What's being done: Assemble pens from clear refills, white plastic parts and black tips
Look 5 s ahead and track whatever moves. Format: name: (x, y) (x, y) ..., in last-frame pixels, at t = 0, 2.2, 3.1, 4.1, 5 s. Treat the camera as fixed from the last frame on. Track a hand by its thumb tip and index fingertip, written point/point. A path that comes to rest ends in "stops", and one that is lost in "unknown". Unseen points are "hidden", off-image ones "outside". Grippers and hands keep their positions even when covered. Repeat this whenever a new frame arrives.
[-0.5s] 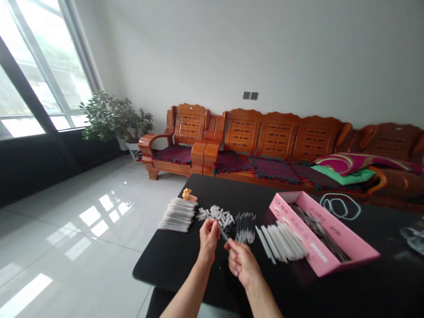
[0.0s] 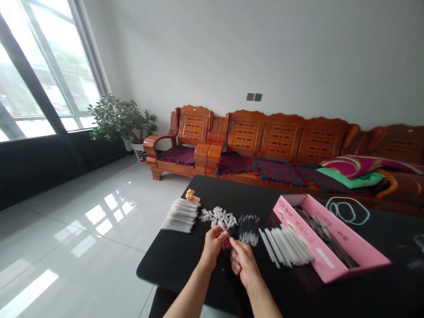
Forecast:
translucent white pen barrel: (266, 245) (258, 239) (253, 243) (253, 243) (265, 228)
left hand: (230, 231)/(228, 230) (199, 223)/(200, 222) (236, 228)/(237, 228) (237, 225)/(238, 226) (238, 234)/(236, 235)
right hand: (230, 236)/(228, 246) (257, 239)/(259, 246) (252, 240)/(255, 250) (252, 239)/(256, 251) (261, 227)/(261, 231)

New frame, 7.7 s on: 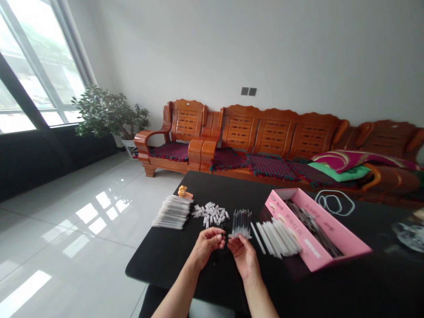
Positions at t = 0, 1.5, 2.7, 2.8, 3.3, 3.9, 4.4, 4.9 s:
left hand: (223, 237)/(224, 234) (223, 233)/(222, 231) (219, 228)/(219, 238) (220, 229)/(219, 238) (222, 234)/(221, 233) (221, 232)/(219, 238) (217, 229)/(218, 238) (221, 231)/(217, 239)
right hand: (239, 237)/(238, 235) (235, 234)/(235, 235) (233, 233)/(234, 235) stops

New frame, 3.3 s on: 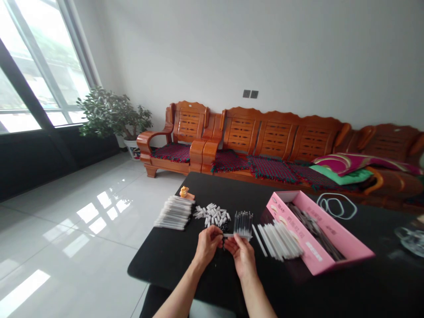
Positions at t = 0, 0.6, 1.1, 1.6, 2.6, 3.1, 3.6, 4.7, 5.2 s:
translucent white pen barrel: (235, 236) (235, 236) (235, 236) (235, 236) (233, 239) (234, 238) (216, 235) (217, 234) (191, 218)
small black pen tip: (222, 235) (221, 236) (220, 236) (221, 236) (221, 244) (222, 247) (210, 223) hidden hidden
left hand: (223, 235)/(222, 235) (222, 233)/(221, 240) (219, 230)/(219, 240) (222, 232)/(219, 240) (211, 227)/(210, 226) (211, 220)/(211, 219) (208, 215)/(208, 215) (212, 218)/(212, 219) (182, 208)/(179, 209)
right hand: (234, 234)/(235, 236) (234, 234)/(235, 236) (233, 234)/(234, 237) (232, 233)/(233, 236) (233, 236)/(234, 240) (232, 236)/(233, 239) (218, 238)/(217, 248) unknown

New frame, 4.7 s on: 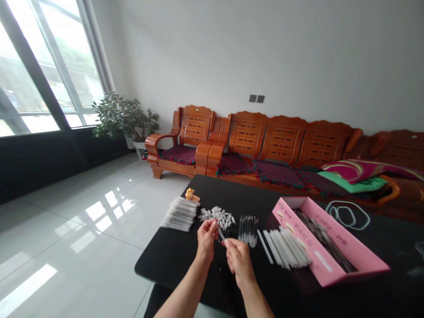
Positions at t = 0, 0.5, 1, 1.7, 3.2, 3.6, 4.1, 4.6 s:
translucent white pen barrel: (223, 237) (197, 220) (176, 215) hidden hidden hidden hidden hidden
left hand: (218, 221)/(218, 222) (188, 210)/(185, 210) (169, 208)/(167, 208) (206, 230)/(206, 227) (241, 233)/(240, 230) (241, 234)/(241, 230) (243, 237)/(243, 231) (238, 228)/(240, 228)

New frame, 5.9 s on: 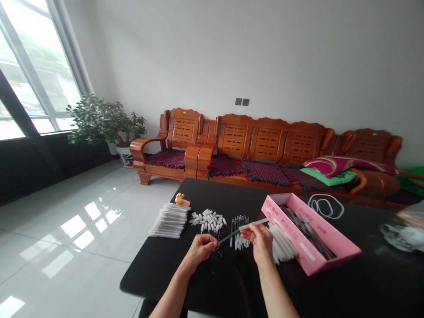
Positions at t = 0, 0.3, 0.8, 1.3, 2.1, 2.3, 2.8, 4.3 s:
translucent white pen barrel: (254, 224) (247, 227) (248, 237) (247, 240) (242, 231) (239, 231) stops
small black pen tip: hidden hidden hidden (213, 242) (222, 234) stops
left hand: (219, 241)/(219, 246) (221, 241)/(220, 245) (208, 229)/(207, 230) (212, 244)/(214, 242) (221, 236)/(221, 234) (220, 236)/(221, 235) (221, 237)/(221, 236) (223, 234)/(222, 237)
right hand: (249, 223)/(251, 225) (243, 227)/(244, 229) (246, 238)/(247, 236) (245, 241)/(245, 239) (240, 232)/(241, 230) (238, 232)/(239, 230) stops

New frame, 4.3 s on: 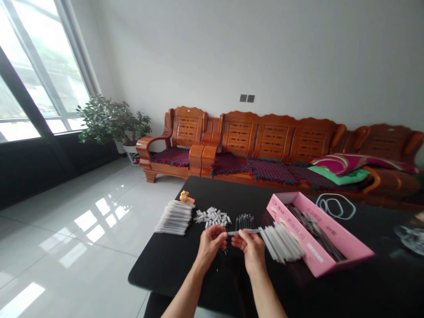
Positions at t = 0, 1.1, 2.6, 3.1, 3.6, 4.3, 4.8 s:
translucent white pen barrel: (243, 232) (243, 232) (232, 242) (222, 239) (222, 237) (221, 235) (169, 216)
small black pen tip: (227, 233) (225, 234) (226, 222) (214, 227) hidden hidden hidden
left hand: (227, 233)/(226, 235) (226, 230)/(225, 238) (210, 222)/(210, 220) (213, 218)/(213, 219) (215, 219)/(214, 223) (215, 219)/(214, 227) (161, 207)/(162, 208)
right hand: (240, 230)/(243, 231) (238, 230)/(241, 231) (231, 237)/(228, 242) (222, 240)/(220, 247) (223, 239)/(221, 246) (224, 234)/(222, 243) (235, 240)/(234, 246)

